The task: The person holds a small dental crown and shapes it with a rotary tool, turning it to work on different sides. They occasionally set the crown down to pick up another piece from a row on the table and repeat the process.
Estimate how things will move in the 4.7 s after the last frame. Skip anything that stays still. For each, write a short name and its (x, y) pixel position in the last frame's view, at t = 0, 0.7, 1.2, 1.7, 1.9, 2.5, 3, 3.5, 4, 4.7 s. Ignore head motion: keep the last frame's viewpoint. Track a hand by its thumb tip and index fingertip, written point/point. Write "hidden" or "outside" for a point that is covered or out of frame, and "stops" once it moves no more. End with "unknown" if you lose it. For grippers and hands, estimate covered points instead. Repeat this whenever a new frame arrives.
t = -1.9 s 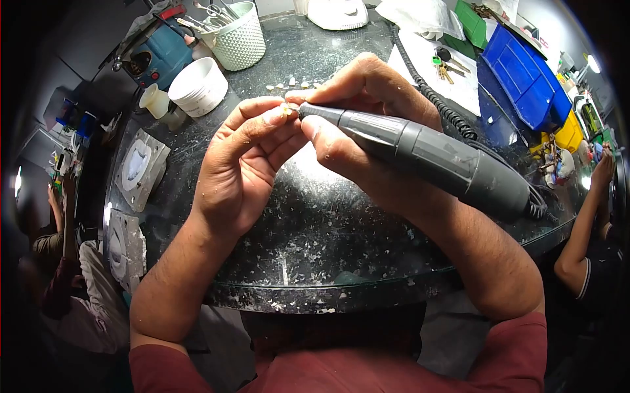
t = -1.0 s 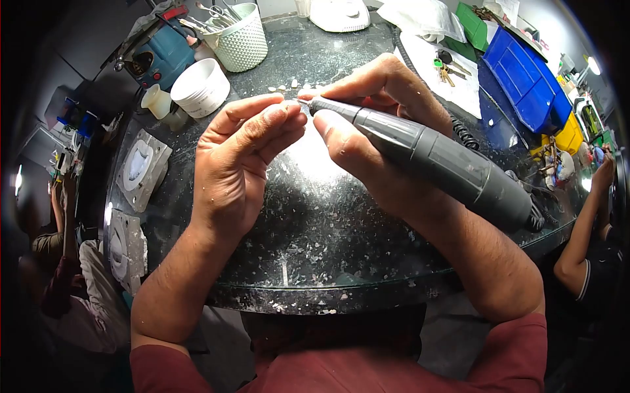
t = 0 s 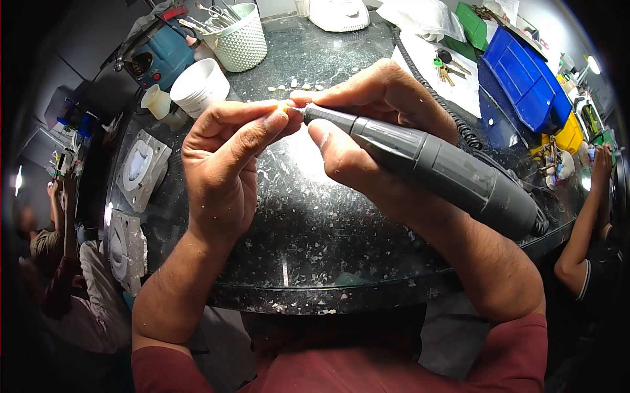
right hand: (325, 134)/(328, 107) (311, 140)/(324, 111) (312, 140)/(322, 110) (307, 144)/(327, 110) (311, 139)/(330, 107) (322, 136)/(327, 107) (325, 136)/(329, 109) (324, 138)/(325, 108) (328, 134)/(333, 104) (319, 137)/(325, 105)

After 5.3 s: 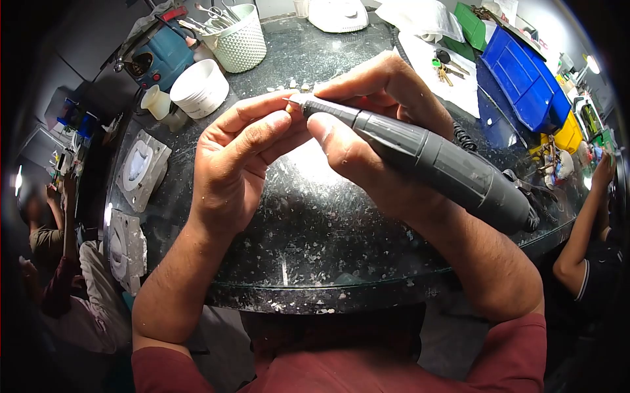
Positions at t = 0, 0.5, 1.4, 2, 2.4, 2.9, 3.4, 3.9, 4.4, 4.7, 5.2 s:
small ivory dental crown: (290, 107) (291, 107) (278, 104) (277, 106) (276, 108) (279, 112) (277, 109) stops
left hand: (265, 124)/(283, 96) (271, 123)/(285, 97) (253, 117)/(276, 88) (247, 122)/(273, 90) (246, 124)/(271, 91) (250, 127)/(272, 95) (248, 128)/(271, 94) (250, 123)/(272, 91) (248, 127)/(270, 92) (246, 122)/(273, 87) (248, 126)/(270, 92)
right hand: (324, 130)/(330, 97) (319, 134)/(326, 102) (321, 137)/(324, 110) (318, 137)/(319, 108) (316, 138)/(320, 108) (313, 141)/(316, 110) (315, 142)/(316, 108) (318, 141)/(322, 107) (311, 142)/(316, 107) (318, 138)/(322, 104) (313, 140)/(316, 107)

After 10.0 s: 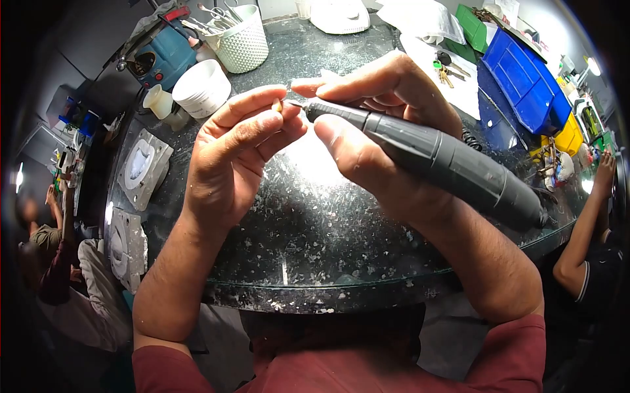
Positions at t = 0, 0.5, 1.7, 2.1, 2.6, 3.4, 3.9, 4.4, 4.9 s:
gray rotary tool: (428, 155) (421, 156) (442, 106) (445, 105) (443, 104) (406, 156) (414, 159) (419, 161) (419, 165)
small ivory dental crown: (278, 106) (276, 108) (263, 100) stops
small ivory dental crown: hidden hidden hidden (250, 113) hidden hidden (289, 118) (284, 120) (280, 123)
left hand: (259, 121)/(278, 89) (253, 124)/(277, 91) (259, 99)/(261, 92) (241, 92)/(236, 92) (252, 106)/(254, 98) (264, 120)/(283, 107) (266, 126)/(277, 112) (257, 128)/(271, 108) (256, 130)/(269, 112)
right hand: (330, 137)/(332, 102) (324, 140)/(323, 106) (361, 68)/(378, 55) (362, 67)/(378, 54) (361, 67)/(377, 53) (324, 128)/(329, 96) (325, 134)/(329, 96) (324, 139)/(328, 114) (318, 146)/(324, 118)

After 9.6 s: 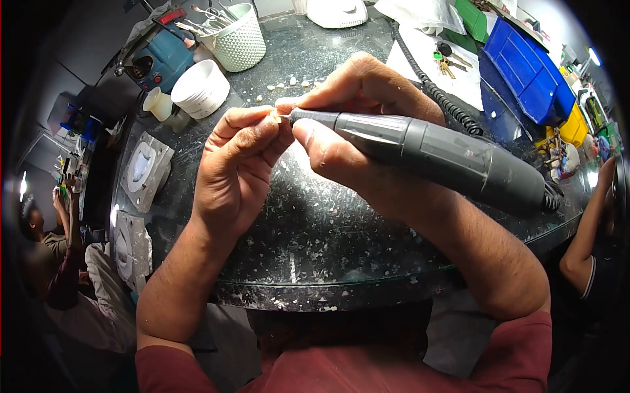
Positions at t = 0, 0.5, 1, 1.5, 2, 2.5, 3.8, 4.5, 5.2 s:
gray rotary tool: (417, 151) (418, 149) (420, 147) (418, 151) (419, 153) (415, 153) (419, 156) (416, 162) (412, 168)
right hand: (309, 134)/(324, 118) (308, 133)/(317, 114) (306, 132)/(320, 118) (307, 134)/(319, 114) (306, 135)/(321, 114) (304, 135)/(317, 112) (317, 130)/(321, 101) (312, 138)/(317, 109) (308, 141)/(312, 113)

